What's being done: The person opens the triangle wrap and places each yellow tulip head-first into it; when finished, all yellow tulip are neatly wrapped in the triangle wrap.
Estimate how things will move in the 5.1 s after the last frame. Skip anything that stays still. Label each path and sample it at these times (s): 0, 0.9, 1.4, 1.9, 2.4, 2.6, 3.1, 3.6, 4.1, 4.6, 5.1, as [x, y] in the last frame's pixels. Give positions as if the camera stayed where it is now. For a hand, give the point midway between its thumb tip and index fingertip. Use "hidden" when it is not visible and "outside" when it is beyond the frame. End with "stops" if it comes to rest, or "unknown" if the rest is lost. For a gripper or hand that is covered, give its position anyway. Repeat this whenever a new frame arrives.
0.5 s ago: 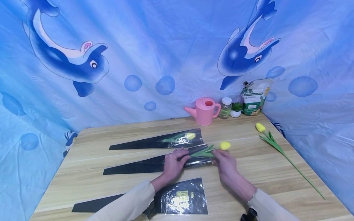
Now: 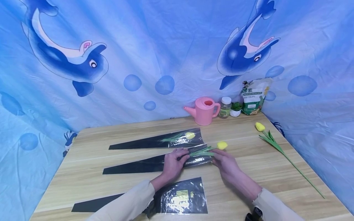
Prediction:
yellow tulip with green stem: [199, 153] [198, 155] [198, 157] [198, 157] [197, 157] [195, 157] [191, 157] [189, 158] [185, 157] [183, 158] [178, 160]
right hand: [209, 154] [213, 155] [221, 158] [224, 152] [222, 152] [219, 152] [212, 154] [209, 154] [206, 154] [203, 154] [208, 153]

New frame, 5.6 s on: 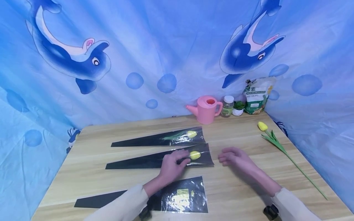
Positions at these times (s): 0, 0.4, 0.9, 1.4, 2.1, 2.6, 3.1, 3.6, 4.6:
black triangle wrap with gold stripe: [158, 198] [151, 197] [152, 195] [154, 192] stops
left hand: [187, 159] [179, 190] [186, 194] [186, 189] [186, 187] [186, 186] stops
right hand: [222, 154] [222, 161] [219, 168] [217, 173] [215, 175] [210, 179] [209, 180] [204, 175] [205, 174]

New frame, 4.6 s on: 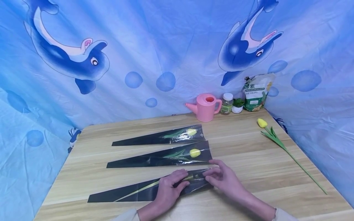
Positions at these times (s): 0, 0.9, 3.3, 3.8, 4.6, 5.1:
yellow tulip with green stem: [284, 147] [284, 147] hidden [273, 150] [265, 143] [259, 149]
right hand: [205, 171] [217, 168] unknown

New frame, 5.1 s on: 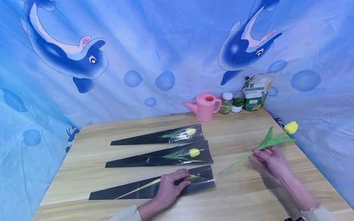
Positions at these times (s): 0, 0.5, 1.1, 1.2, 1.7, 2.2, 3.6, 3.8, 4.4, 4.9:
yellow tulip with green stem: [259, 149] [252, 154] [243, 159] [241, 159] [234, 162] [232, 162] [228, 162] [227, 163] [225, 164] [224, 166]
right hand: [256, 150] [247, 155] [237, 159] [235, 160] [231, 162] [230, 162] [233, 160] [233, 160] [235, 162] [238, 161]

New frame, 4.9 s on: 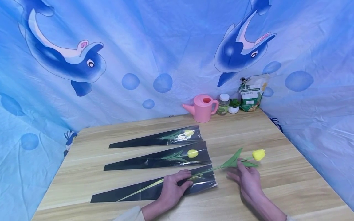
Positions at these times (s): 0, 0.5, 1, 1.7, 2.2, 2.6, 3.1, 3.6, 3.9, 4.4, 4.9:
yellow tulip with green stem: [222, 166] [218, 168] [215, 170] [209, 174] [208, 174] [206, 175] [205, 175] [203, 176] stops
right hand: [235, 161] [232, 163] [232, 165] [227, 170] [229, 170] [225, 171] [226, 170] [223, 172] [224, 174] [223, 177] [228, 181]

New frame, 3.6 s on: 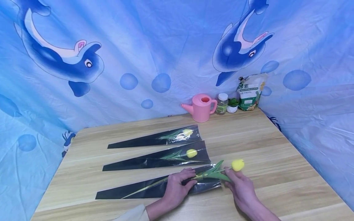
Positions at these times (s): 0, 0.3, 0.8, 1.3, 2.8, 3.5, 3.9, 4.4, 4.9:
yellow tulip with green stem: [202, 175] [202, 175] [202, 177] [201, 176] [200, 177] [193, 179] stops
right hand: [222, 171] [223, 173] [222, 176] [227, 180] [236, 171] [224, 175] stops

